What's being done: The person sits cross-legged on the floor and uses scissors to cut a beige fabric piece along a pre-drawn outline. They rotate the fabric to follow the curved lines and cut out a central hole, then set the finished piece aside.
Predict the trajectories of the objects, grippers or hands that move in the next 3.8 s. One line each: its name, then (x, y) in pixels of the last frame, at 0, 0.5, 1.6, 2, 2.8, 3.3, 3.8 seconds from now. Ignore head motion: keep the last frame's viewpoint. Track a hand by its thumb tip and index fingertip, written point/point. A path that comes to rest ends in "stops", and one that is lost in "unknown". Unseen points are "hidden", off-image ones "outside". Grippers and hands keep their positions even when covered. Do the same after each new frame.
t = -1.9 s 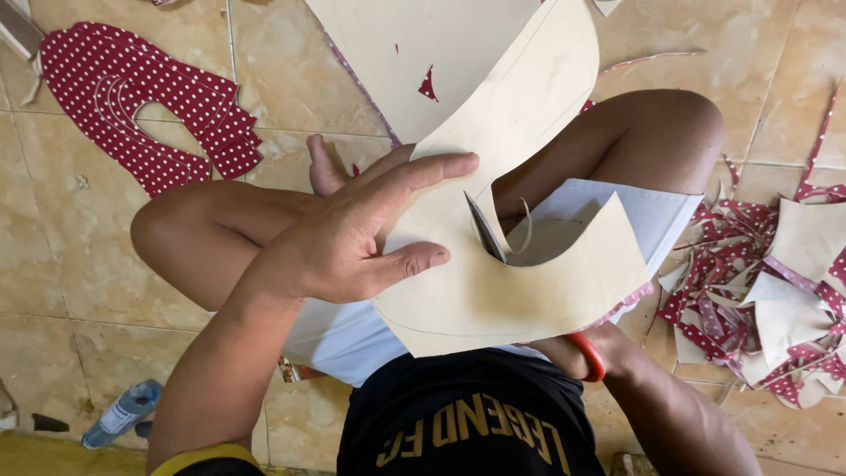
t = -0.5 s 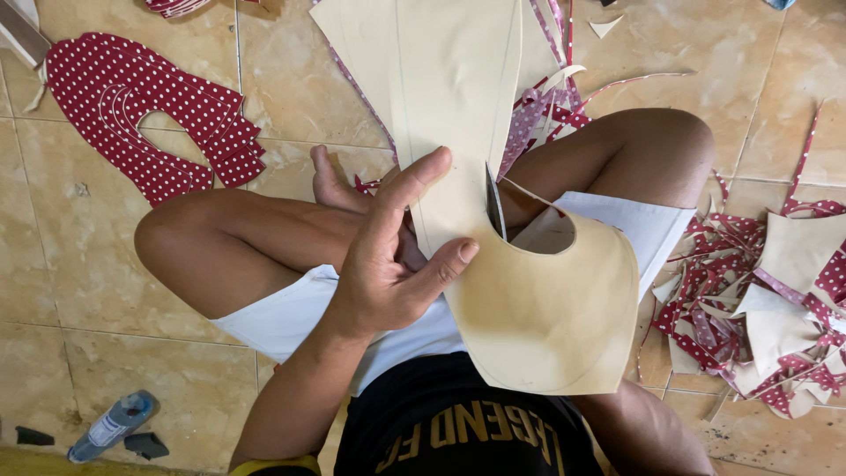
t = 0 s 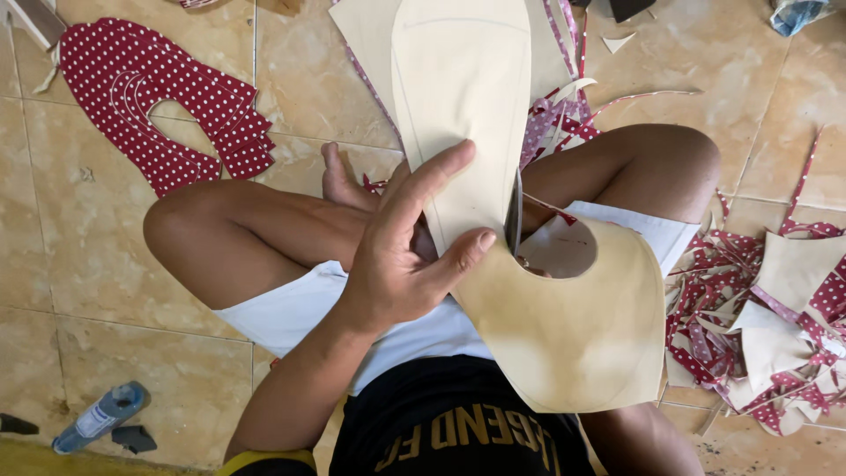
red-handled scissors: (513, 231) (496, 223) (467, 242) (539, 286) (540, 299) stops
U-shaped beige and polka-dot fabric piece: (486, 258) (479, 272) (405, 252) (443, 226) (453, 279) (451, 275) (469, 290)
left hand: (485, 236)/(459, 152) (476, 215)/(437, 132) (379, 165)/(347, 101) (444, 260)/(461, 222) (465, 296)/(486, 264) (461, 293)/(482, 260) (478, 324)/(508, 293)
right hand: (520, 304)/(508, 284) (495, 305)/(482, 284) (495, 330)/(487, 333) (522, 311)/(514, 277) (522, 329)/(517, 297) (527, 328)/(537, 313) (531, 325)/(545, 307)

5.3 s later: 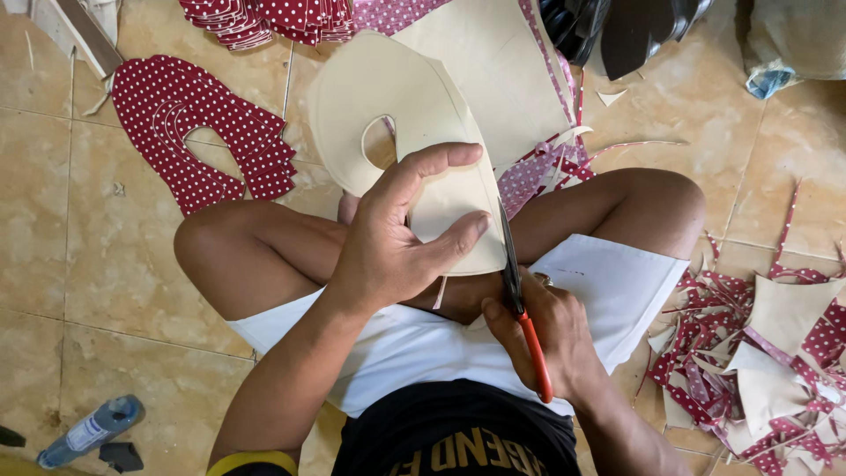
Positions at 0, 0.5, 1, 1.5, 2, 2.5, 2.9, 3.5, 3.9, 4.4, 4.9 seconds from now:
red-handled scissors: (516, 294) (533, 258) (548, 242) (545, 250) (557, 264) (561, 248) (566, 283) (544, 296) (541, 308) (537, 303) (526, 297)
U-shaped beige and polka-dot fabric piece: (423, 139) (453, 111) (480, 117) (484, 122) (473, 136) (474, 167) (460, 184) (451, 231) (432, 207) (435, 195) (434, 173)
left hand: (485, 223)/(473, 157) (495, 228)/(483, 154) (509, 225)/(502, 163) (524, 217)/(512, 141) (485, 211)/(496, 168) (504, 248)/(512, 196) (462, 236)/(471, 184) (462, 274)/(481, 238) (463, 257)/(475, 216) (473, 263)/(483, 225) (479, 264)/(481, 227)
right hand: (493, 307)/(503, 302) (501, 299)/(510, 286) (499, 291)/(515, 271) (523, 275)/(525, 271) (536, 274)/(524, 283) (540, 255)/(531, 234) (555, 296)/(551, 325) (533, 315)/(533, 311) (540, 334)/(545, 330) (538, 333)/(542, 325) (527, 326)/(531, 323)

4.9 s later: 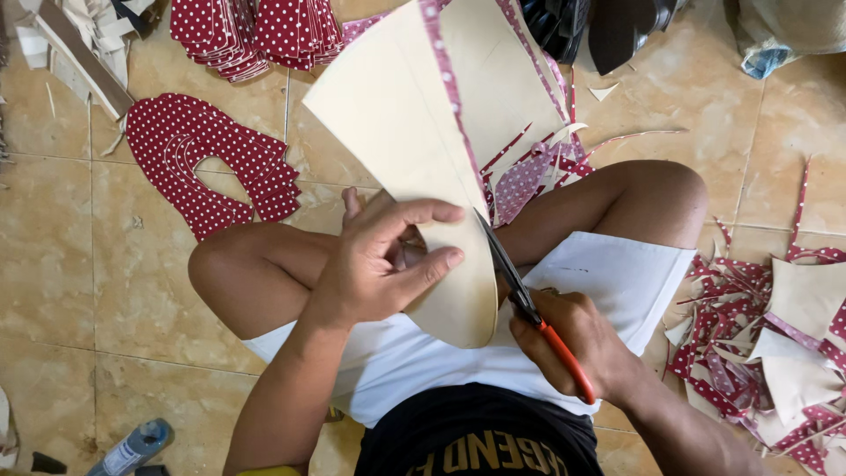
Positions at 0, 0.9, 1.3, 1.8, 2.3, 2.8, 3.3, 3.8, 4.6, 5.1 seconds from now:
red-handled scissors: (521, 299) (522, 281) (529, 256) (563, 286) (516, 239) (542, 252) (546, 290) (557, 301) (690, 415) (622, 389)
U-shaped beige and polka-dot fabric piece: (423, 185) (467, 242) (488, 256) (460, 218) (248, 152) (229, 151) (196, 136) stops
beige sheet with polka-dot backing: (502, 86) (502, 86) (502, 86) (502, 86) (502, 86) (502, 86) (388, 63) (459, 90) (726, 192) (687, 227)
left hand: (465, 268)/(464, 232) (473, 254)/(464, 198) (490, 271)/(482, 211) (422, 236)/(392, 179) (115, 245)/(114, 233) (184, 142)/(139, 132) (406, 124)/(351, 104) (435, 184)/(427, 164) (586, 211)/(566, 170) (589, 284)/(583, 234)
right hand: (523, 327)/(528, 325) (509, 306)/(511, 302) (498, 306)/(505, 272) (518, 309)/(505, 281) (490, 271)/(469, 258) (510, 272)/(509, 260) (524, 305)/(529, 299) (536, 310)/(535, 312) (662, 407)/(652, 428) (616, 404)/(607, 412)

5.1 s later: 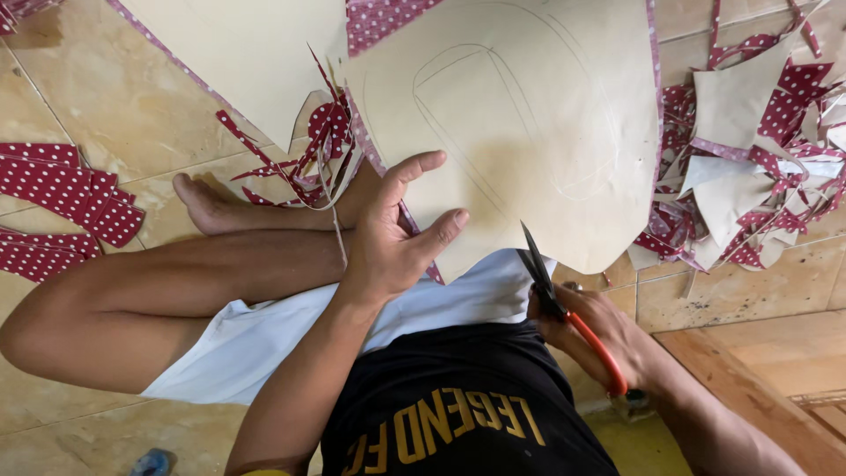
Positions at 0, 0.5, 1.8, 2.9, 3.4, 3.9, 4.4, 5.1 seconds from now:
red-handled scissors: (551, 299) (553, 311) (541, 301) (493, 246) (491, 236) (503, 200) (507, 217) (516, 221)
beige sheet with polka-dot backing: (509, 132) (498, 146) (517, 168) (501, 176) (503, 180) (507, 153) (501, 152) (502, 163)
left hand: (463, 216)/(437, 154) (454, 234)/(436, 178) (466, 235)/(440, 175) (471, 239)/(439, 176) (448, 231)/(425, 173) (446, 252)/(430, 204) (414, 245)/(394, 197) (461, 269)/(454, 220)
right hand: (544, 322)/(543, 326) (548, 334)/(565, 342) (531, 340)/(523, 304) (504, 347)/(503, 315) (523, 331)/(526, 335) (501, 290)/(504, 324) (519, 309)/(518, 339) (529, 296)/(533, 284)

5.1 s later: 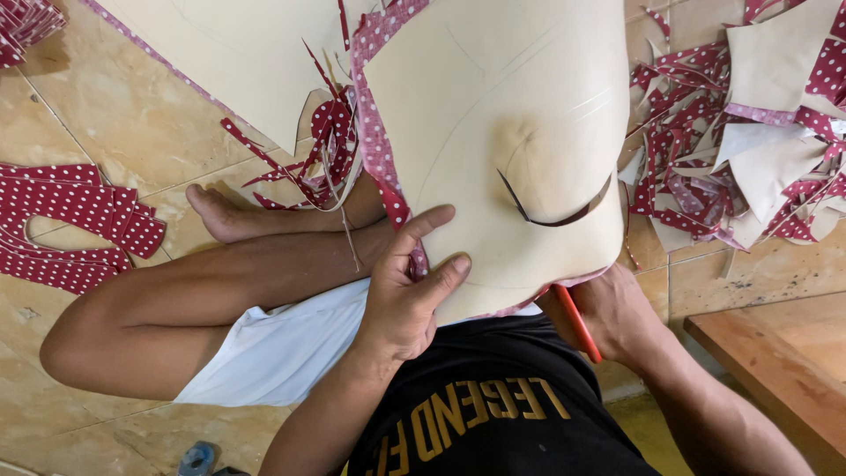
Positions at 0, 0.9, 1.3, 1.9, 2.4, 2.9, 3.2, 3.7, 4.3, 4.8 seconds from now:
red-handled scissors: (521, 209) (529, 215) (534, 210) (529, 196) (545, 239) (532, 236) (522, 216) (482, 195) (395, 230) (389, 281)
beige sheet with polka-dot backing: (496, 152) (486, 155) (485, 163) (488, 169) (513, 201) (499, 203) (486, 193) (432, 210) (266, 283) (233, 323)
left hand: (460, 264)/(452, 214) (479, 287)/(464, 231) (422, 221)/(395, 189) (447, 266)/(445, 251) (354, 230)/(397, 166) (437, 236)/(444, 197) (428, 242)/(435, 208) (379, 270)/(381, 226) (212, 309)/(202, 283) (209, 377)/(196, 331)
right hand: (538, 287)/(542, 273) (535, 270)/(518, 277) (519, 265)/(503, 270) (536, 266)/(521, 268) (593, 275)/(575, 274) (573, 284)/(557, 283) (552, 283)/(537, 282) (523, 279)/(511, 276) (431, 276)/(421, 261) (378, 307)/(365, 284)

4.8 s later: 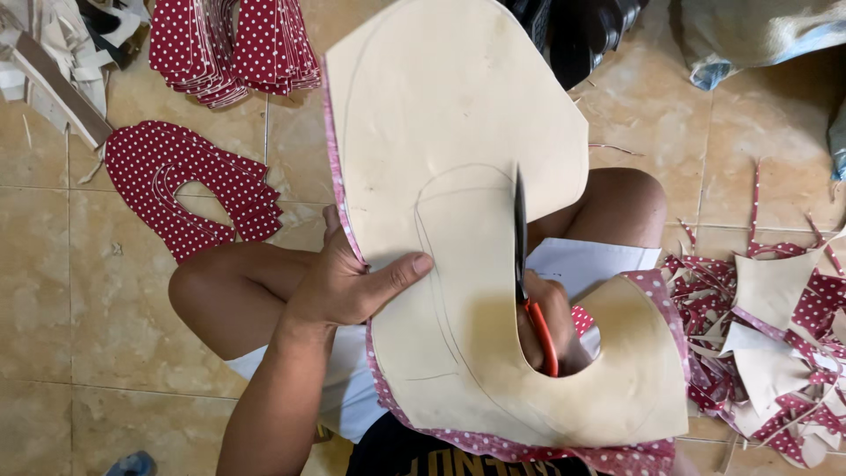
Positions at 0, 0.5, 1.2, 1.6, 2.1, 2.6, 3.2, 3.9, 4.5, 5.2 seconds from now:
red-handled scissors: (521, 278) (542, 247) (567, 277) (562, 271) (532, 272) (523, 249) (536, 267) (521, 275) (518, 283) (519, 275)
beige sheet with polka-dot backing: (469, 231) (479, 202) (457, 199) (456, 183) (484, 158) (476, 151) (434, 126) (417, 115) (409, 104) (436, 122)
left hand: (429, 260)/(435, 230) (414, 276)/(432, 238) (377, 281)/(416, 233) (383, 240)/(370, 215) (450, 203)/(453, 164) (462, 204)/(461, 179) (451, 220)/(467, 182) (458, 223)/(454, 138) (457, 206)/(436, 114) (463, 223)/(453, 160)
right hand: (506, 292)/(497, 276) (510, 278)/(508, 248) (563, 312)/(573, 303) (555, 297)/(565, 306) (520, 296)/(527, 319) (505, 262)/(506, 283) (523, 294)/(523, 302) (512, 301)/(513, 296) (505, 303)/(499, 291) (503, 293)/(501, 299)

